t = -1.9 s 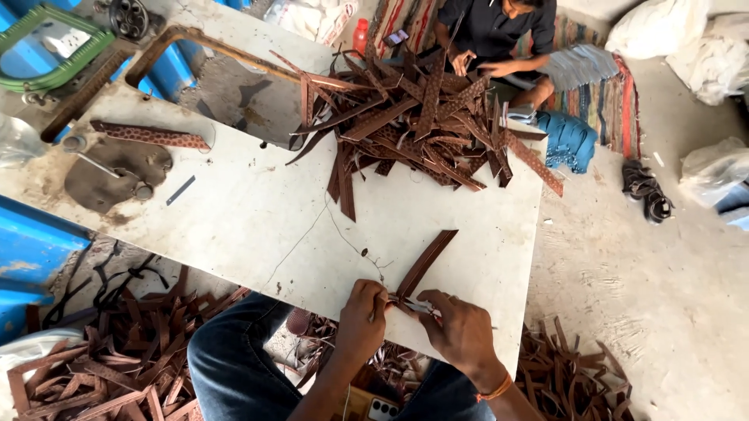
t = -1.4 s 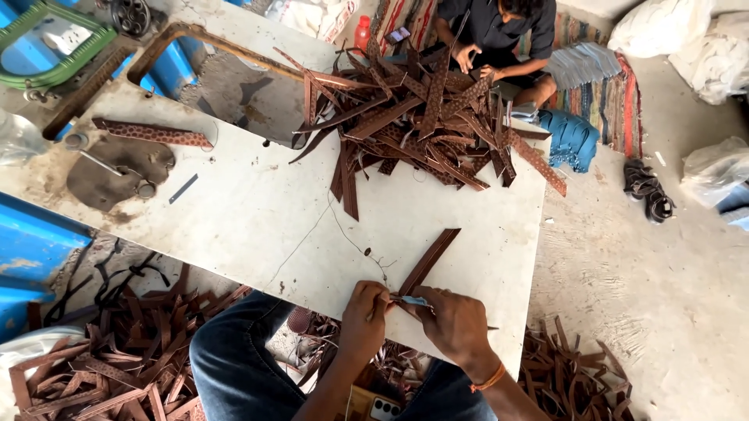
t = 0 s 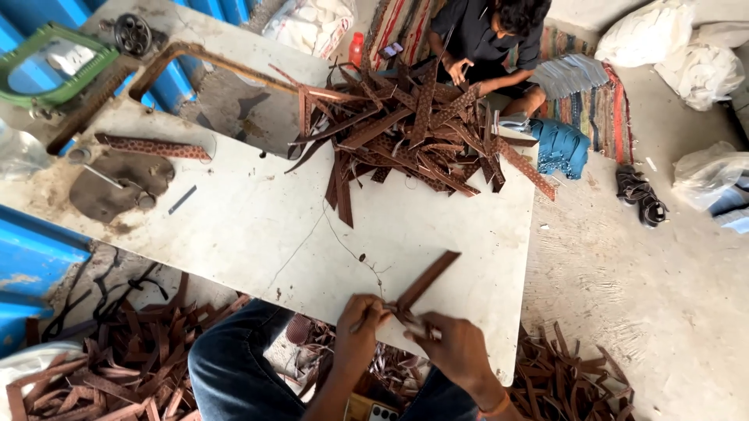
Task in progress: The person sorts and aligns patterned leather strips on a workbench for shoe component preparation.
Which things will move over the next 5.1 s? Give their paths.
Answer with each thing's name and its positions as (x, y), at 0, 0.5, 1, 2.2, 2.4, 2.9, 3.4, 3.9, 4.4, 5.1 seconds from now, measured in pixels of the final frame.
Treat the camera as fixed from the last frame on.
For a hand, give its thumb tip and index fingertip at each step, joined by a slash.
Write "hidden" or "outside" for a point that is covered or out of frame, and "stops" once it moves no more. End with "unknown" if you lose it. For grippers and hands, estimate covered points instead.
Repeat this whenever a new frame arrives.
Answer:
small metal thread snips: (415, 327) hidden hidden hidden (451, 324) (443, 327) (444, 331) (442, 331) (441, 331) (433, 282)
brown leather sandal strap: (412, 296) (519, 318) hidden hidden hidden hidden hidden hidden hidden hidden
brown leather sandal strap: hidden hidden hidden (393, 260) (386, 275) (390, 275) (390, 278) (386, 280) (391, 272) (389, 279)
left hand: (377, 304)/(385, 307) (308, 359)/(314, 364) (363, 368)/(359, 356) (367, 375)/(366, 367) (385, 310)/(375, 297) (375, 306)/(380, 277) (394, 335)/(395, 300) (355, 298)/(360, 283) (395, 296)/(390, 276) (394, 303)/(383, 291)
right hand: (411, 329)/(418, 314) (473, 330)/(469, 329) (373, 257)/(373, 250) (454, 303)/(449, 289) (450, 322)/(446, 300) (439, 322)/(445, 310) (443, 329)/(446, 313) (441, 330)/(445, 314) (442, 331)/(442, 313) (423, 283)/(432, 277)

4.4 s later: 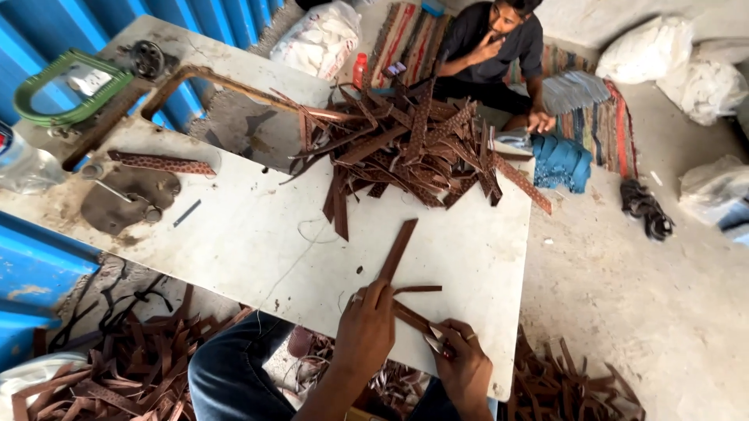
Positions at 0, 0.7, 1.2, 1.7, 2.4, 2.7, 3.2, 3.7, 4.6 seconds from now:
small metal thread snips: (438, 344) (429, 294) (415, 324) (421, 324) (410, 319) (413, 321) (405, 318) stops
brown leather sandal strap: (387, 284) (386, 291) (390, 295) (399, 298) stops
left hand: (391, 308)/(386, 288) (391, 315)/(381, 303) (380, 311)/(382, 307) (390, 321)/(390, 310) (390, 317)/(390, 309) (380, 321)/(385, 311) (385, 327)/(388, 311) (378, 320)/(381, 315) (384, 316)/(384, 315)
right hand: (439, 344)/(439, 325) (419, 295)/(429, 289) (409, 324)/(414, 314) (415, 323)/(418, 308) (412, 318)/(410, 313) (414, 320)/(413, 311) (407, 318)/(407, 310) (409, 321)/(408, 312) (403, 320)/(401, 313)

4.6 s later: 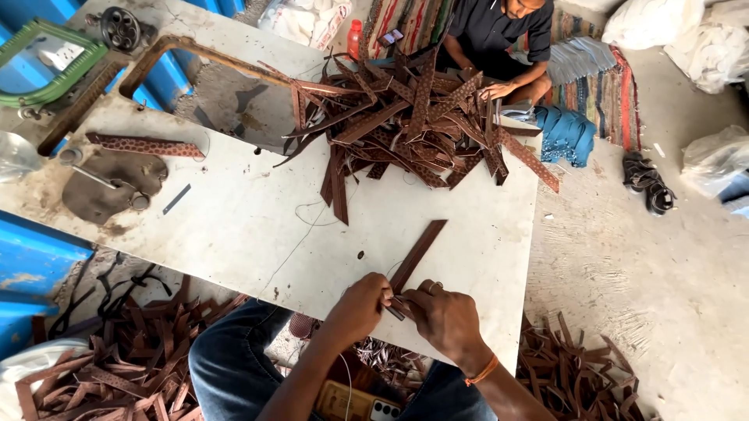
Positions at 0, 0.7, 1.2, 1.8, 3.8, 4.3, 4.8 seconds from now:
small metal thread snips: (404, 301) (407, 304) (406, 303) (411, 304) hidden hidden (453, 304)
brown leather sandal strap: hidden hidden hidden hidden hidden (383, 202) (383, 285)
left hand: (386, 298)/(386, 297) (383, 306)/(383, 296) (383, 305)/(381, 298) (376, 295)/(373, 293) (367, 353)/(371, 349) (361, 342)/(366, 343) (379, 308)/(373, 291)
right hand: (405, 302)/(404, 296) (407, 310)/(406, 298) (405, 308)/(407, 298) (409, 310)/(413, 298) (351, 246)/(354, 230) (440, 250)/(438, 240) (456, 306)/(452, 292)

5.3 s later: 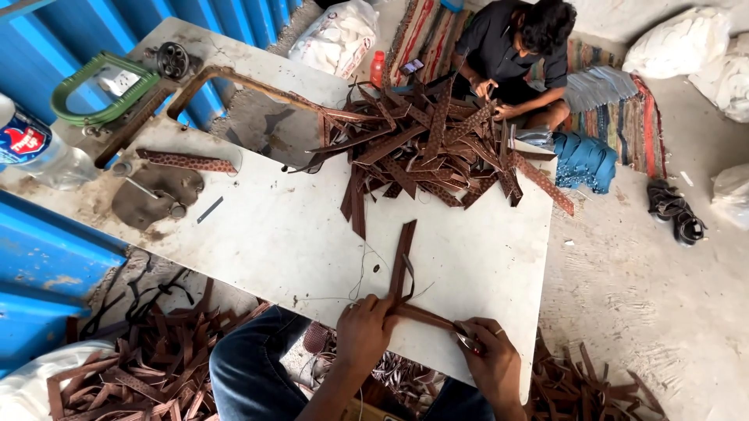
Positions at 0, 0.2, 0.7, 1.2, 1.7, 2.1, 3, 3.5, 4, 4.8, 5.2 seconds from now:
small metal thread snips: (467, 339) (474, 341) (481, 348) (440, 308) (433, 336) (439, 329) (432, 320) (431, 321) (430, 322) (430, 320) (425, 317)
brown leather sandal strap: (398, 303) (402, 302) (412, 302) (412, 299) (418, 300) stops
left hand: (398, 320)/(386, 299) (391, 315)/(390, 312) (373, 300)/(370, 293) (420, 321)/(406, 307) (410, 308)/(409, 312) (409, 313)/(406, 315) (411, 311)/(409, 313) (412, 312)/(409, 317) (413, 313)/(409, 318) (406, 309)/(404, 313) (409, 320)/(408, 316)
right hand: (457, 336)/(462, 323) (466, 334)/(471, 327) (468, 337)/(475, 327) (427, 305)/(431, 303) (437, 338)/(435, 322) (434, 335)/(438, 312) (433, 325)/(436, 313) (433, 326)/(432, 318) (432, 328)/(433, 318) (428, 323)/(432, 314) (422, 318)/(425, 311)

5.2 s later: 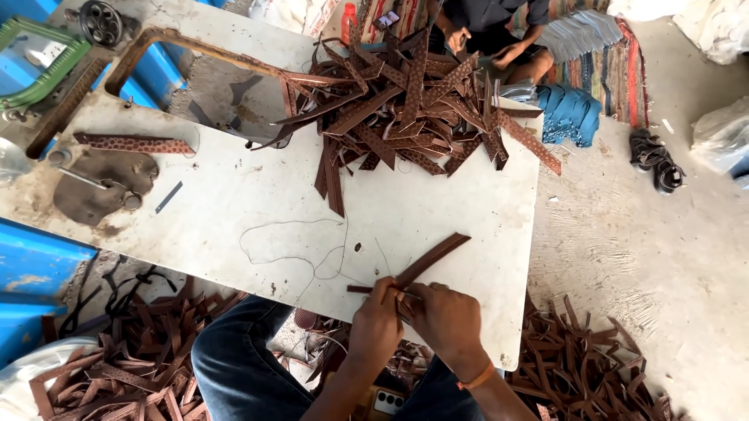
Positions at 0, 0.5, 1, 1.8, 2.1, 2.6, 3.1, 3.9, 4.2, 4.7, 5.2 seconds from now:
left hand: (394, 300)/(393, 296) (383, 288)/(385, 288) (378, 280)/(378, 284) (373, 287)/(375, 284) (374, 287)/(378, 286) (373, 279)/(376, 283) (371, 276)/(376, 281) (371, 284)/(373, 286) (373, 284)/(375, 287) (371, 289)/(373, 286) (368, 288)/(371, 286)
right hand: (407, 298)/(410, 290) (412, 303)/(413, 291) (410, 299)/(410, 293) (402, 298)/(412, 290) (401, 300)/(411, 292) (399, 301)/(408, 297) (401, 302)/(412, 291) (403, 315)/(403, 291) (402, 311)/(406, 299) (408, 308)/(410, 294) (403, 303)/(413, 296)

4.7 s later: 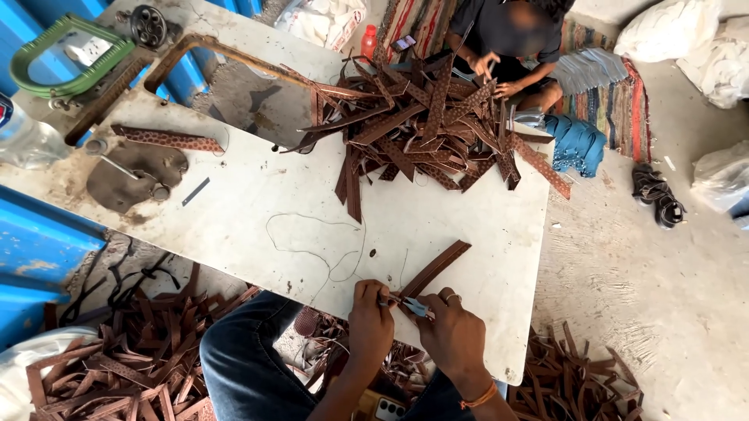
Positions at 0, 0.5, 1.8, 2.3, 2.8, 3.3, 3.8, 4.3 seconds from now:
small metal thread snips: (417, 308) (418, 305) hidden hidden (444, 325) (437, 331) hidden hidden
tangled patterned brown leather straps: hidden hidden hidden (393, 162) (431, 247) (426, 252) (425, 265) (425, 265)
right hand: (419, 314)/(421, 301) (414, 309)/(423, 304) (358, 288)/(359, 271) (393, 155)/(388, 167) (428, 317)/(431, 329) (423, 325)/(433, 337) (431, 319)/(437, 323) (434, 318)/(442, 325)

